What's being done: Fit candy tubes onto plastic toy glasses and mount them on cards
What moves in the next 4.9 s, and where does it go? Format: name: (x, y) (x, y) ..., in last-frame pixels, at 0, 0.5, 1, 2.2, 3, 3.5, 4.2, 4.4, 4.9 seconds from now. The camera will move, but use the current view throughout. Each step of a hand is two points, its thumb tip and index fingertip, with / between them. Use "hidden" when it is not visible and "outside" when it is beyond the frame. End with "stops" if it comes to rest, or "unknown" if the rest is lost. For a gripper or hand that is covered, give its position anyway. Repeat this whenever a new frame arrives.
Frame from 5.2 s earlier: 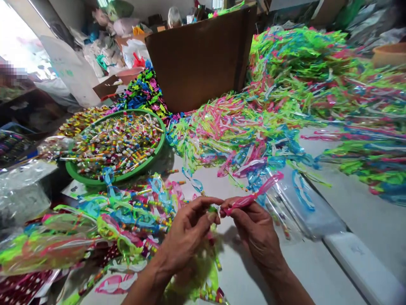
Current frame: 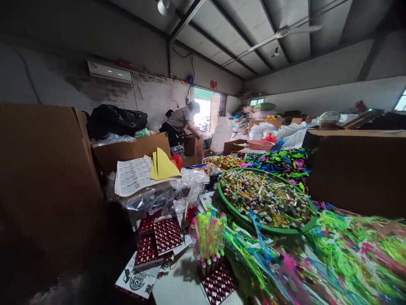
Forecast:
pink toy glasses: hidden (237, 296) outside outside (227, 270) (230, 268) stops
red card with mounted toy glasses: (213, 264) (209, 256) (204, 282) outside outside outside outside stops

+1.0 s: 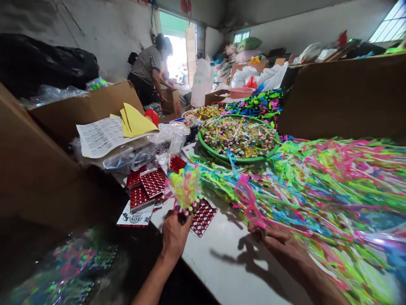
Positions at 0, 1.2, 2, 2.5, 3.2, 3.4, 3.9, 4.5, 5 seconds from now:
pink toy glasses: (249, 202) (233, 215) (207, 192) (208, 186) stops
red card with mounted toy glasses: (192, 203) (194, 217) (193, 220) (202, 222) (199, 217) stops
blue toy glasses with white arms: hidden hidden hidden hidden (236, 209) (236, 209) (263, 199) (217, 215) (225, 217)
right hand: (259, 233)/(251, 238) (248, 240)/(242, 239) (205, 210)/(206, 218) (224, 220)/(217, 216) (260, 225)/(254, 222) (255, 222)/(252, 226) (274, 213)/(272, 216) (215, 236)/(216, 241) (212, 238)/(206, 242)

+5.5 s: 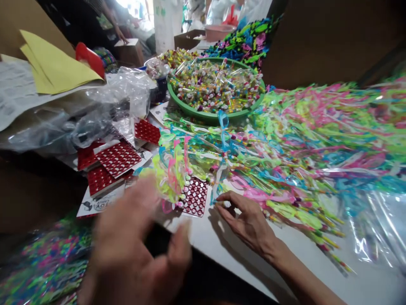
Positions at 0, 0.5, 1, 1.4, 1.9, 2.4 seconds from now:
blue toy glasses with white arms: (218, 185) (217, 203) (221, 223) (261, 228) (271, 245) (265, 243)
candy tube with white cap: hidden hidden hidden (213, 225) (207, 235) (207, 243)
left hand: (185, 211)/(168, 179) (211, 220)/(212, 215) (198, 222)/(201, 219) (215, 226)/(217, 224) (213, 234)/(215, 232) (217, 248)/(222, 241)
right hand: (219, 206)/(217, 208) (238, 205)/(226, 201) (232, 200)/(218, 195) (232, 234)/(227, 232) (235, 242)/(230, 244) (233, 244)/(227, 247)

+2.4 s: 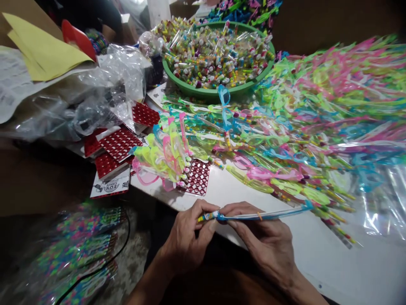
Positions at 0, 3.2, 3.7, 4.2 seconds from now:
blue toy glasses with white arms: (264, 215) hidden hidden (112, 120)
blue toy glasses: hidden (231, 123) (223, 141) (215, 161)
right hand: (231, 217)/(225, 219) (231, 136)/(231, 145) unknown

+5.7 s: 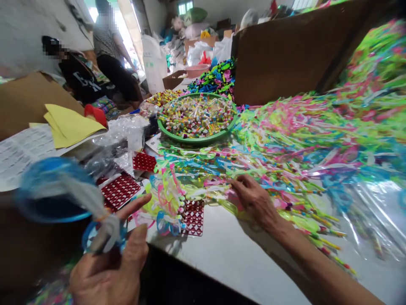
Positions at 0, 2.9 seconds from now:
right hand: (234, 189)/(228, 186) (227, 246)/(222, 245)

